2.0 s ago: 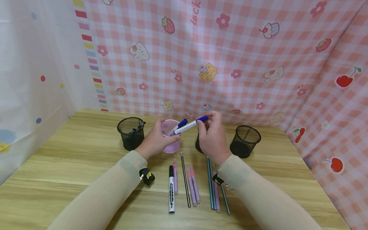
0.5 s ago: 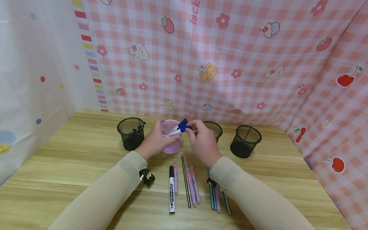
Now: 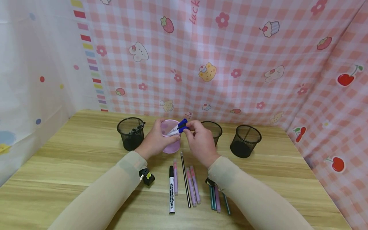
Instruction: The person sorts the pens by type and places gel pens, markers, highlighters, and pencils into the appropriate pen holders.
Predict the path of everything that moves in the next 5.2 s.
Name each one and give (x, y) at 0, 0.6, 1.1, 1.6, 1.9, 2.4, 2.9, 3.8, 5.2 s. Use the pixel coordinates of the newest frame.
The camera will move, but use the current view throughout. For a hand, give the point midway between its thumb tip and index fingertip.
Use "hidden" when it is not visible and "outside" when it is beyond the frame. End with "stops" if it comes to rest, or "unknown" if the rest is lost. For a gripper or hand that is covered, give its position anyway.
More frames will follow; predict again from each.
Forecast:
right hand: (184, 127) (183, 129) (183, 131) (180, 139) (176, 149) (166, 167) (167, 173) (170, 176) (171, 176)

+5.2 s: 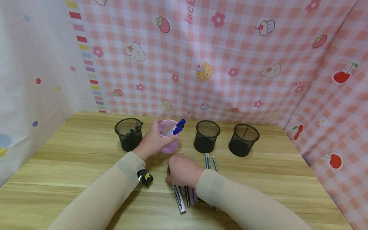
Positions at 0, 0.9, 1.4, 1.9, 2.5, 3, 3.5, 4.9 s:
white marker with black cap: (177, 190) (176, 166) (178, 143) (185, 126) (186, 123) (181, 128) (175, 131) (172, 133)
right hand: (169, 176) (172, 145) (183, 126) (196, 114) (196, 113) (190, 118) (185, 122) (177, 128)

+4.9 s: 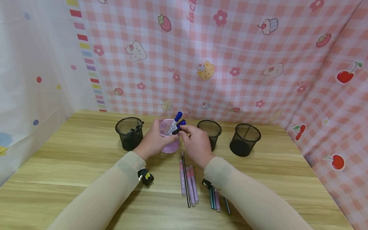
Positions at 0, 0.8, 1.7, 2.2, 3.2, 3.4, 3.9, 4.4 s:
left hand: (171, 126) (171, 126) (171, 127) (171, 127) (170, 124) (173, 121) (184, 154) (180, 164)
right hand: (178, 128) (182, 128) (200, 118) (201, 122) (203, 128) stops

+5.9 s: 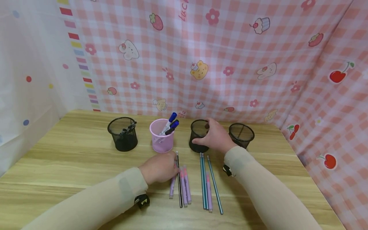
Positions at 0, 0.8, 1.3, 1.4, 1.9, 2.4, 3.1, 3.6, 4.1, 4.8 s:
purple highlighter with pink tip: (173, 182) (170, 176) (177, 147) (178, 141) (182, 121) (187, 118) (191, 123) (195, 130) (197, 133) (199, 134)
left hand: (177, 166) (175, 156) (177, 132) (177, 127) (175, 113) (180, 112) (186, 117) (190, 122) (193, 127) (195, 132)

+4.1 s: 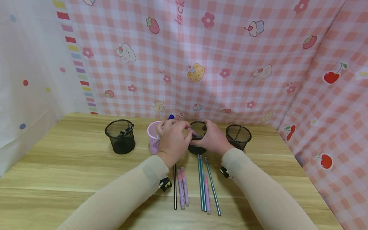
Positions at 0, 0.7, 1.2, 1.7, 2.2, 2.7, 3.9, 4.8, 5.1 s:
purple highlighter with pink tip: (181, 189) (181, 189) (181, 189) (181, 189) (181, 189) (178, 192) (175, 190) (185, 151) (187, 142)
left hand: (191, 128) (192, 133) (194, 141) (188, 162) (179, 173) (180, 175) (182, 167) (185, 134) (183, 128)

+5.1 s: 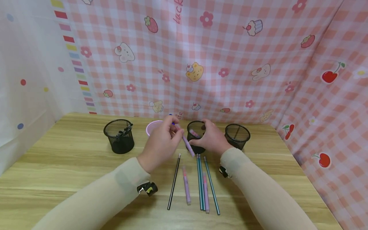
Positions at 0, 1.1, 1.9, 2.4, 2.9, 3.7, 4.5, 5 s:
purple highlighter with pink tip: (186, 141) (188, 129) (192, 132) stops
left hand: (182, 127) (180, 120) (186, 126) (188, 129) (190, 129) (190, 131) (191, 135) (190, 156)

